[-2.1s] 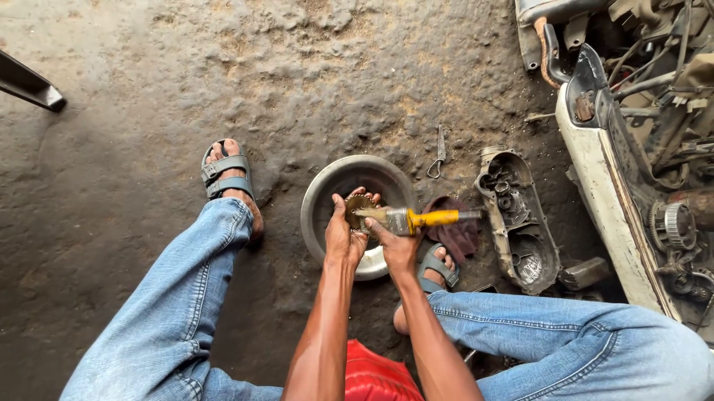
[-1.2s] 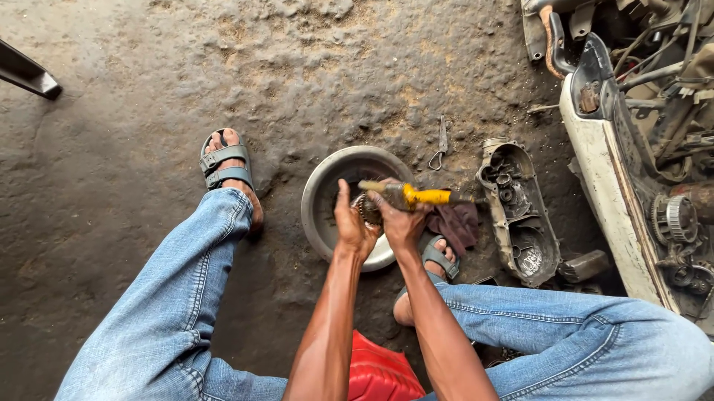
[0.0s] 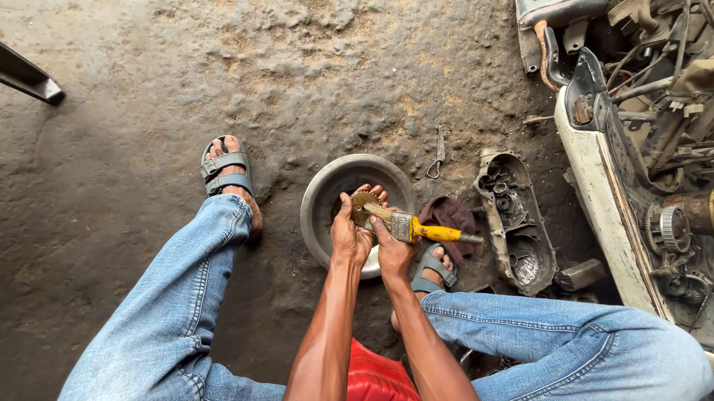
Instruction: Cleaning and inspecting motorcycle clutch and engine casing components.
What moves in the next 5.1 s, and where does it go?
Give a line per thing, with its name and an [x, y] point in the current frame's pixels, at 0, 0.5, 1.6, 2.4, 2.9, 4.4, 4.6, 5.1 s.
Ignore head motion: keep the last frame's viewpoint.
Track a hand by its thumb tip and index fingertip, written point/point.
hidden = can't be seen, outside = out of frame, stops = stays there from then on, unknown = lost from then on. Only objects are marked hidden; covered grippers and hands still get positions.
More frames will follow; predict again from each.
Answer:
brass-colored toothed sprocket: [364, 208] [343, 211] [362, 213] [369, 217] [362, 211] [366, 210] [364, 216] [374, 211]
yellow-handled paintbrush: [415, 228] [392, 224] [414, 217] [415, 219] [405, 243] [401, 236] [406, 235] [395, 237]
left hand: [340, 195]/[367, 187] [338, 203]/[338, 190] [339, 196]/[364, 194] [331, 197]/[370, 199] [345, 198]/[360, 193] [371, 206]/[365, 200] [366, 201]/[365, 204] [381, 213]/[375, 198]
right hand: [376, 218]/[384, 210] [381, 232]/[397, 231] [368, 206]/[374, 196] [371, 211]/[379, 198] [366, 227]/[377, 217] [372, 252]/[384, 247] [374, 253]/[385, 253] [415, 230]/[431, 216]

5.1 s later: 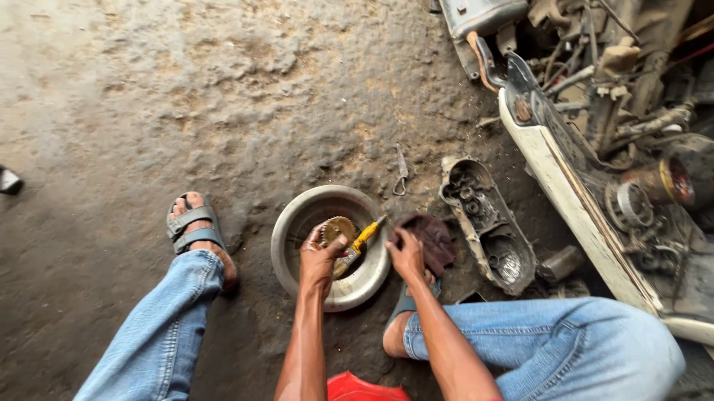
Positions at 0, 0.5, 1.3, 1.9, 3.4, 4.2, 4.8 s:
brass-colored toothed sprocket: [338, 234] [373, 220] hidden hidden hidden hidden hidden
maroon rag: [431, 239] [466, 234] [401, 211] [397, 228] stops
left hand: [344, 235]/[337, 221] [347, 206]/[371, 199] [362, 196]/[399, 201] [373, 201]/[397, 206] [370, 203]/[392, 209] stops
right hand: [389, 243]/[402, 226] [497, 214]/[496, 209] [388, 219]/[397, 190] [393, 227]/[398, 200] [391, 225]/[395, 203] stops

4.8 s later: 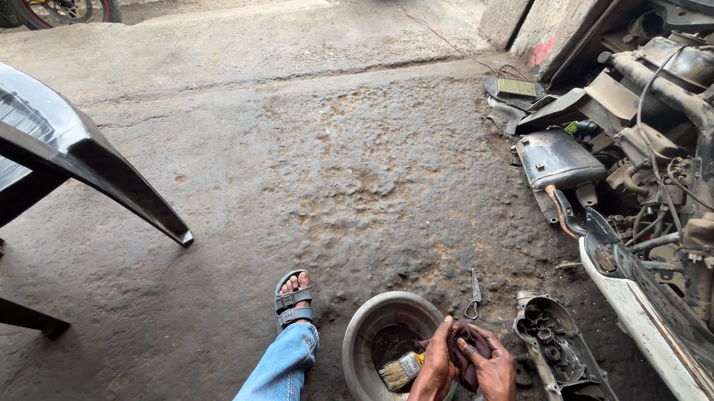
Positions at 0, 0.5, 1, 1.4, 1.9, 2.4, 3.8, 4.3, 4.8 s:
maroon rag: [467, 350] [467, 350] [468, 352] [469, 352] [470, 352] [471, 351] [470, 346] [455, 335] [451, 347]
left hand: [444, 318]/[464, 326] [444, 320]/[463, 327] [445, 322]/[464, 329] [447, 323]/[466, 329] [450, 325]/[471, 330] [452, 324]/[475, 330] [452, 324]/[474, 328] [437, 314]/[452, 325] [427, 308]/[450, 317]
right hand: [459, 342]/[467, 324] [460, 343]/[466, 326] [461, 343]/[467, 328] [464, 344]/[469, 330] [468, 341]/[473, 331] [468, 338]/[473, 332] [469, 336]/[473, 332] [459, 345]/[456, 319] [451, 345]/[459, 343]

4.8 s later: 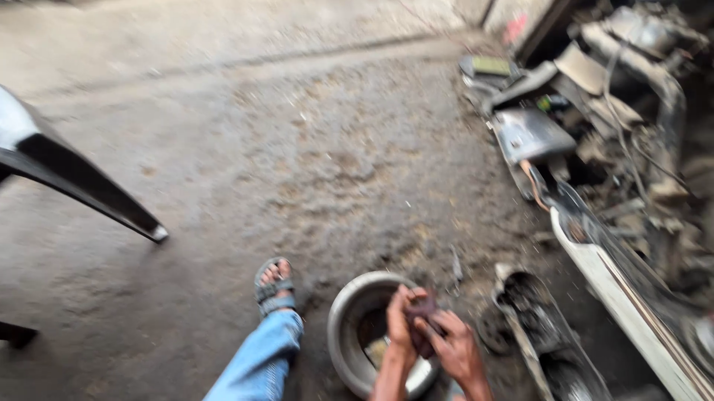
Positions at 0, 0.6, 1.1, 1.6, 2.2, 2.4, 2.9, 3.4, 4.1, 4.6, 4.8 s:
maroon rag: [422, 323] [428, 297] [433, 296] [434, 301] [428, 314] [420, 316] [432, 301] [428, 300] [432, 291] stops
left hand: [397, 288]/[419, 294] [386, 278]/[430, 263] [397, 284]/[432, 273] [392, 288]/[429, 281] [391, 287]/[429, 291] [386, 291]/[422, 293] [391, 284]/[428, 288] [385, 278]/[418, 278] [400, 275]/[413, 261] [399, 279]/[411, 265] [391, 277]/[404, 259]
right hand: [421, 322]/[429, 318] [408, 321]/[418, 293] [426, 308]/[429, 296] [422, 312]/[419, 299] [424, 330]/[425, 303] [413, 342]/[413, 309] [410, 307]/[415, 297] [433, 322]/[424, 301] [418, 333]/[413, 307] [424, 329]/[419, 315] [447, 321]/[441, 308]

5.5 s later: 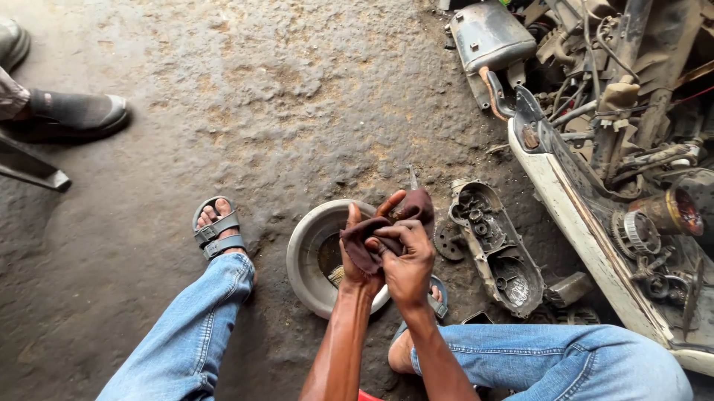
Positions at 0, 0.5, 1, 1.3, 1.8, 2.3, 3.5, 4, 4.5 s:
brass-colored toothed sprocket: hidden hidden [376, 240] [383, 244] [400, 249] [644, 294] outside hidden hidden
maroon rag: [384, 229] [393, 219] [425, 253] [450, 249] [439, 252] stops
left hand: [345, 205]/[397, 193] [359, 211]/[391, 197] [340, 210]/[380, 193] [338, 212]/[386, 187] [356, 212]/[408, 195] [345, 196]/[392, 179] [310, 195]/[313, 189] [326, 230]/[336, 230] [279, 304]/[246, 321]
right hand: [371, 242]/[378, 231] [392, 230]/[402, 229] [420, 251]/[423, 238] [453, 238]/[469, 222] [389, 259]/[405, 243] [668, 312]/[671, 311] outside unknown

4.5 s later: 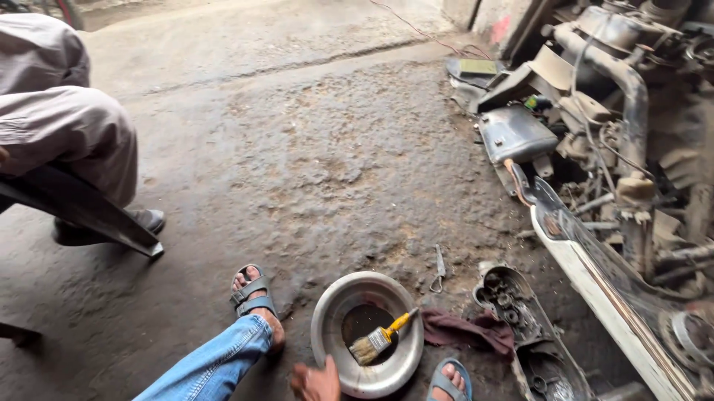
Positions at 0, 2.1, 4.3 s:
round metal basin: [367, 334] [379, 279] [472, 199]
left hand: [329, 357]/[299, 368] [362, 315]/[351, 306] [338, 207]/[339, 214]
right hand: [595, 365]/[602, 352] [490, 327]/[492, 310] [435, 355]/[424, 328]

